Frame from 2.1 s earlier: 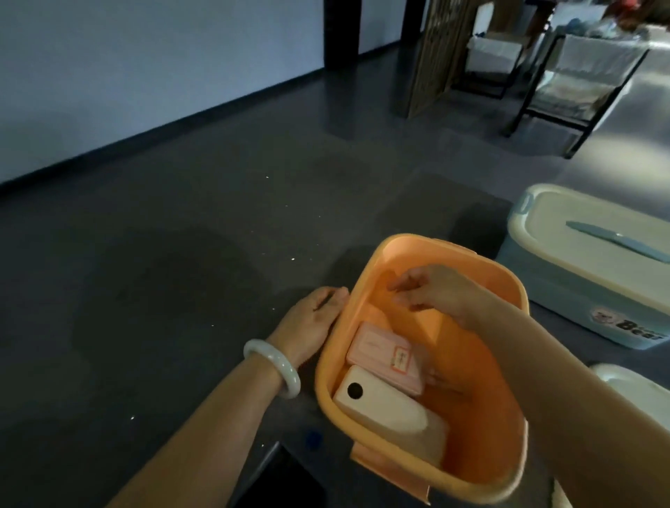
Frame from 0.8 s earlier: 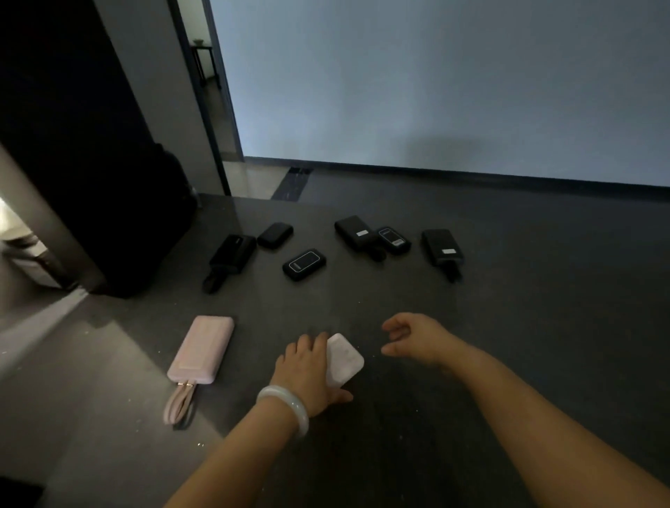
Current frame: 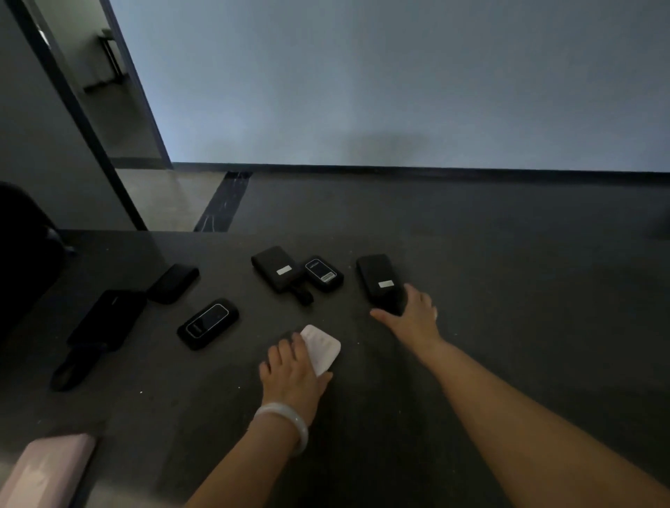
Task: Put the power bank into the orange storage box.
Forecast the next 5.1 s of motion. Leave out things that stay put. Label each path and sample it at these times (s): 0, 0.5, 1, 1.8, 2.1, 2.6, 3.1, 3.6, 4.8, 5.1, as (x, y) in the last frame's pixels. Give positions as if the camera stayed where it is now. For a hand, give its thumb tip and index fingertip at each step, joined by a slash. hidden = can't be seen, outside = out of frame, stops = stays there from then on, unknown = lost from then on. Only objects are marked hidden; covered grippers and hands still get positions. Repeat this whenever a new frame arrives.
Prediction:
white power bank with cables: (312, 356) (313, 353) (315, 356) (335, 440) (456, 497) hidden hidden hidden hidden hidden
black power bank with white sticker: (379, 277) (377, 284) (392, 354) (422, 423) outside hidden hidden outside outside hidden
left hand: (333, 369)/(295, 328) (331, 367)/(293, 326) (333, 365)/(295, 333) (358, 414)/(318, 396) (454, 442)/(434, 436) outside unknown
right hand: (371, 310)/(408, 285) (364, 305)/(399, 276) (385, 356)/(416, 338) (407, 425)/(435, 410) outside/(593, 497) unknown

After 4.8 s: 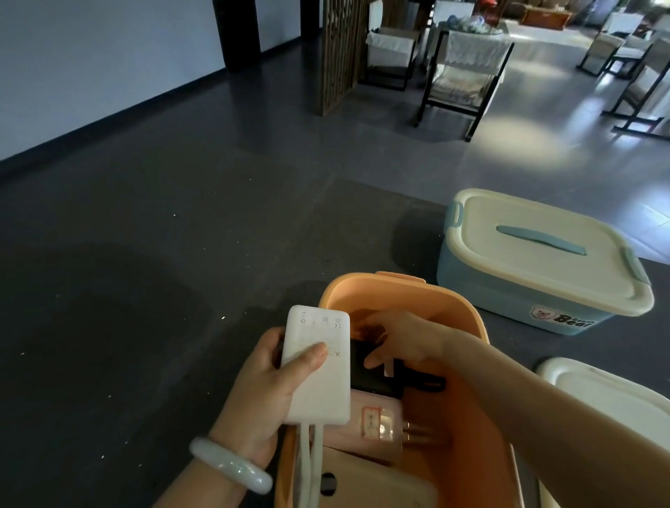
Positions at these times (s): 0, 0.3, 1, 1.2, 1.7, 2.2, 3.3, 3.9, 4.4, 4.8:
white power bank with cables: (317, 364) (321, 367) (381, 447) (368, 481) (358, 498) (358, 498) (365, 502) stops
left hand: (326, 351)/(312, 327) (330, 349)/(313, 328) (317, 367)/(315, 339) (316, 367)/(316, 342) (314, 369)/(316, 343) (315, 368)/(318, 354) (151, 486)/(142, 455) outside unknown
right hand: (364, 361)/(348, 325) (345, 354)/(327, 336) (387, 437)/(365, 395) (376, 472)/(350, 437) (364, 488)/(347, 451) (364, 487)/(351, 454) (191, 434)/(178, 403) outside unknown

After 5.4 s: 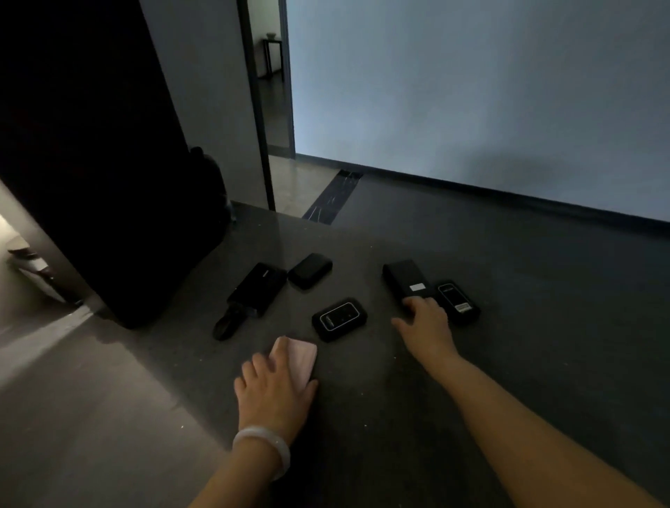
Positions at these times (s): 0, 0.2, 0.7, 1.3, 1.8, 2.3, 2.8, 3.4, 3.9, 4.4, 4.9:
black power bank with white sticker: (407, 282) (408, 281) (408, 327) (399, 422) outside hidden hidden hidden hidden hidden hidden
pink power bank with cables: (290, 372) (292, 369) (292, 369) (301, 421) (352, 505) outside hidden hidden hidden hidden hidden
left hand: (318, 375)/(277, 332) (319, 371)/(275, 330) (318, 373)/(278, 331) (326, 427)/(270, 400) (374, 507)/(338, 467) outside unknown
right hand: (393, 318)/(405, 297) (396, 292)/(427, 267) (398, 349)/(417, 314) (381, 447)/(424, 420) outside unknown

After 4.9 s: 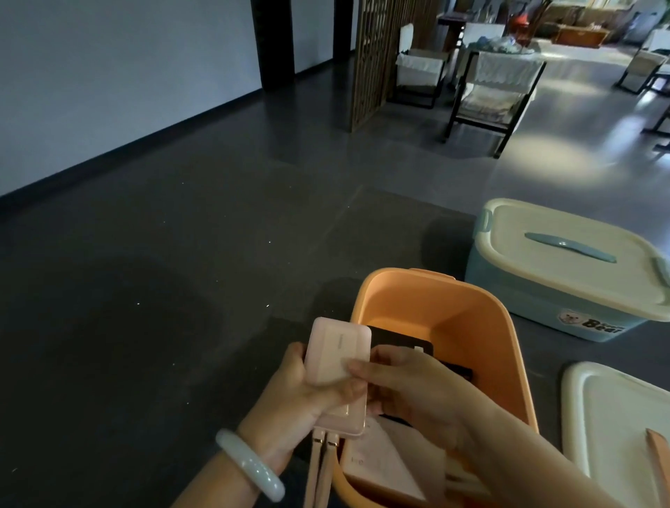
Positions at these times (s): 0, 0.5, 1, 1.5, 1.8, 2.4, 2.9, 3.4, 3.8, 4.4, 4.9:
pink power bank with cables: (338, 376) (435, 313) (398, 343) stops
left hand: (365, 388)/(334, 349) (358, 318)/(350, 304) (363, 317)/(370, 310) (363, 318)/(373, 310) (361, 319)/(372, 314) (339, 329)/(346, 329) outside unknown
right hand: (349, 366)/(343, 364) (434, 297)/(423, 287) (395, 325)/(382, 315) (395, 329)/(377, 314) (393, 331)/(375, 314) (379, 303)/(372, 293) (162, 462)/(145, 417) outside unknown

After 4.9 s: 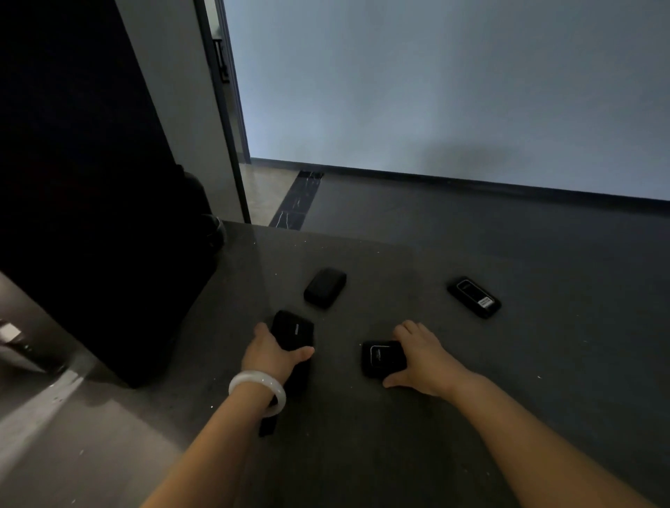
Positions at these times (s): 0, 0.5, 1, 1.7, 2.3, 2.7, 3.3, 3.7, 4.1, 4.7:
glossy black Anker power bank: (290, 344) (413, 439) outside hidden hidden hidden hidden hidden hidden hidden
small black device with silver outline: (386, 358) (561, 474) outside hidden hidden hidden hidden hidden hidden hidden
left hand: (310, 349)/(263, 327) (456, 463)/(410, 423) outside unknown
right hand: (380, 381)/(386, 338) (524, 495)/(560, 451) outside unknown

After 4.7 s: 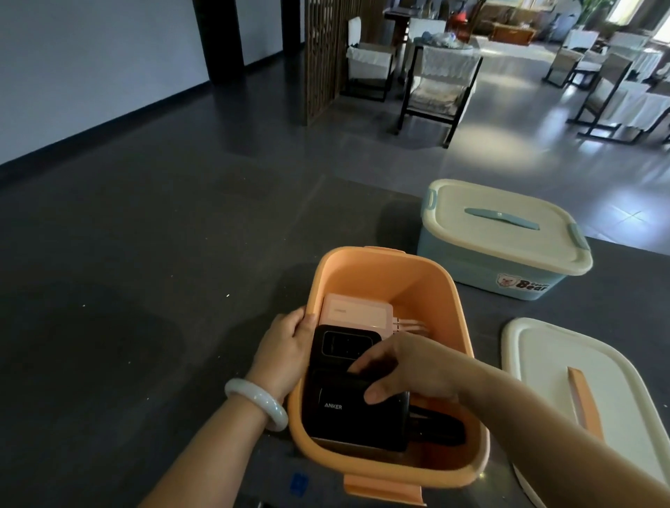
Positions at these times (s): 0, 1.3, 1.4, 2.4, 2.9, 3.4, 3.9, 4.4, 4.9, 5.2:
small black device with barcode label: outside outside outside outside outside outside outside outside (369, 291) (376, 286)
small plain black device: hidden hidden hidden hidden hidden hidden hidden outside (233, 351) (299, 303)
right hand: (367, 394)/(345, 370) (364, 396)/(350, 373) (361, 390)/(350, 369) outside outside outside outside outside (354, 320)/(366, 276) (368, 309)/(371, 270)

